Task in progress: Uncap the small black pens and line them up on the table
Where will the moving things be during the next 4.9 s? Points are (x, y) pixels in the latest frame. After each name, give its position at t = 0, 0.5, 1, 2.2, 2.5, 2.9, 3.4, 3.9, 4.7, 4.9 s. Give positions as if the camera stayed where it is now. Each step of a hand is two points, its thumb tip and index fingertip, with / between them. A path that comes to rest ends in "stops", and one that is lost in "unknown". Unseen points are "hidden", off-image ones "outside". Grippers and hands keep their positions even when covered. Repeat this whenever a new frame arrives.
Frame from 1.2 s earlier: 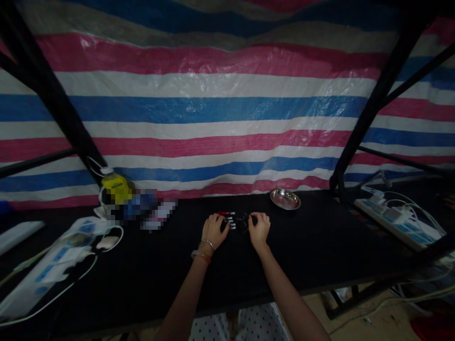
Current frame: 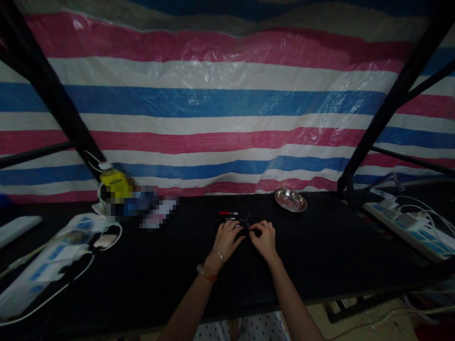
left hand: (242, 237)/(244, 229) (244, 238)/(242, 228) (237, 226)/(237, 220) (236, 224)/(237, 223) (237, 224)/(237, 224) (233, 222)/(233, 221) (237, 225)/(238, 224) (236, 232)/(242, 219) (239, 234)/(245, 228) (237, 236)/(235, 231)
right hand: (253, 231)/(250, 230) (250, 233)/(248, 231) (248, 227)/(246, 227) (244, 231)/(238, 224) (243, 232)/(237, 224) (242, 233)/(240, 224) (243, 234)/(239, 222) (244, 232)/(239, 222) (246, 229)/(244, 218) (249, 226)/(249, 215)

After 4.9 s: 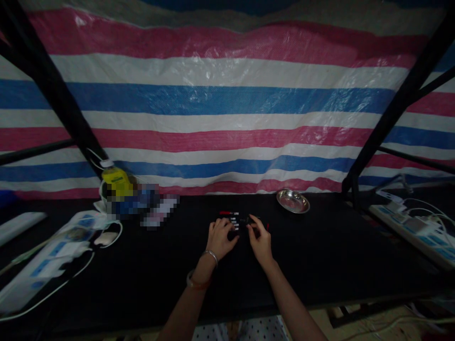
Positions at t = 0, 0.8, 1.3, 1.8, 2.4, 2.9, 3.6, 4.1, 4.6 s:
left hand: (237, 236)/(236, 231) (240, 233)/(240, 233) (241, 232)/(245, 227) (240, 231)/(243, 227) (239, 227)/(238, 226) (230, 221)/(232, 222) (223, 224)/(223, 228) (221, 226)/(220, 228) (220, 226)/(219, 228)
right hand: (250, 227)/(250, 216) (249, 227)/(251, 215) (247, 227)/(250, 215) (245, 229)/(240, 222) (251, 224)/(250, 221) (248, 225)/(247, 222) (241, 232)/(237, 228) stops

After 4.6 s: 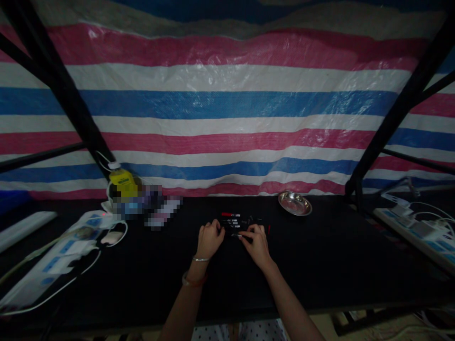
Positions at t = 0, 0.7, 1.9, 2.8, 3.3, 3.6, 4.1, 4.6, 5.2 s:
left hand: (222, 228)/(221, 230) (222, 227)/(219, 230) (243, 235)/(245, 227) (244, 236)/(248, 234) (248, 237)/(250, 238) (250, 241)/(254, 243) (251, 243)/(259, 241) stops
right hand: (241, 236)/(238, 233) (241, 236)/(238, 233) (266, 227)/(265, 223) (252, 228)/(249, 225) (255, 227)/(251, 226) (260, 225)/(255, 220) (257, 224)/(257, 221) (253, 226)/(251, 223) (253, 227)/(251, 224)

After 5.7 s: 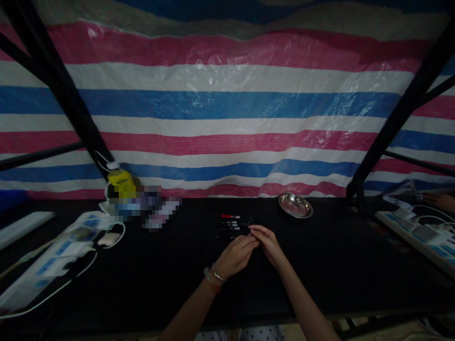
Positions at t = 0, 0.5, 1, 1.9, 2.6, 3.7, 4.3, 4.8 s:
left hand: (251, 249)/(262, 245) (249, 239)/(249, 225) (229, 226)/(226, 224) (224, 230)/(223, 227) (233, 230)/(237, 224) (222, 221)/(226, 230) (218, 227)/(219, 232) (218, 226)/(219, 229)
right hand: (251, 231)/(249, 227) (250, 234)/(248, 230) (249, 232)/(249, 230) (242, 231)/(237, 230) (251, 225)/(246, 220) (246, 226)/(245, 222) (241, 232)/(239, 229) (241, 234)/(238, 231)

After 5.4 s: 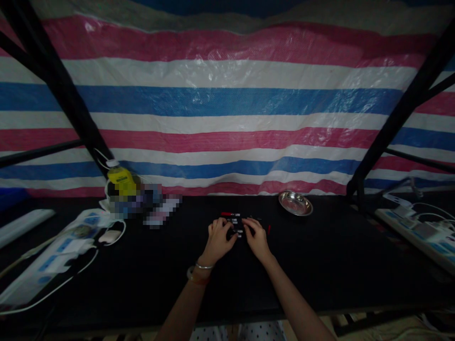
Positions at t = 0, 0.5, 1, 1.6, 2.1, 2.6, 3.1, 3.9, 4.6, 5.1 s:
small black pen: (234, 223) (234, 223) (234, 223) (234, 223) (234, 223) (234, 223) (234, 223) hidden hidden (241, 216)
left hand: (236, 235)/(235, 229) (234, 234)/(233, 230) (233, 230)/(234, 223) (234, 230)/(234, 222) (234, 230)/(234, 223) (234, 230)/(234, 223) (234, 230)/(234, 223) (242, 224)/(246, 219) (243, 223)/(245, 226) (240, 217)/(243, 217)
right hand: (247, 226)/(241, 220) (250, 226)/(246, 220) (252, 227)/(246, 223) (253, 228)/(247, 224) (254, 228)/(247, 223) (254, 228)/(248, 223) (254, 228)/(247, 223) (258, 222)/(253, 216) stops

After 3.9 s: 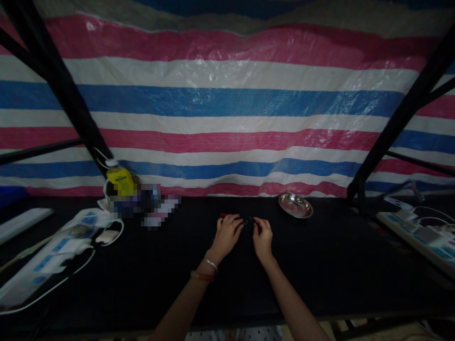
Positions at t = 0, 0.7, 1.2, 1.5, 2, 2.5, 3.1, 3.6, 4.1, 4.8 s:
small black pen: hidden hidden (240, 218) (240, 220) (239, 221) (239, 222) (239, 223) (238, 224) (230, 224) (231, 224)
left hand: (241, 225)/(245, 221) (242, 225)/(244, 228) (240, 218)/(242, 219) (237, 223)/(241, 217) (236, 223)/(240, 221) (239, 226)/(242, 224) (240, 228)/(242, 223) (243, 229)/(241, 222) (226, 224)/(225, 222) (224, 226)/(224, 223)
right hand: (257, 224)/(253, 218) (256, 224)/(251, 218) (255, 222)/(249, 218) (249, 224)/(243, 219) (247, 225)/(241, 221) (245, 223)/(245, 218) (243, 225)/(242, 221) (245, 226)/(244, 222) (251, 222)/(252, 217) (252, 221)/(253, 218)

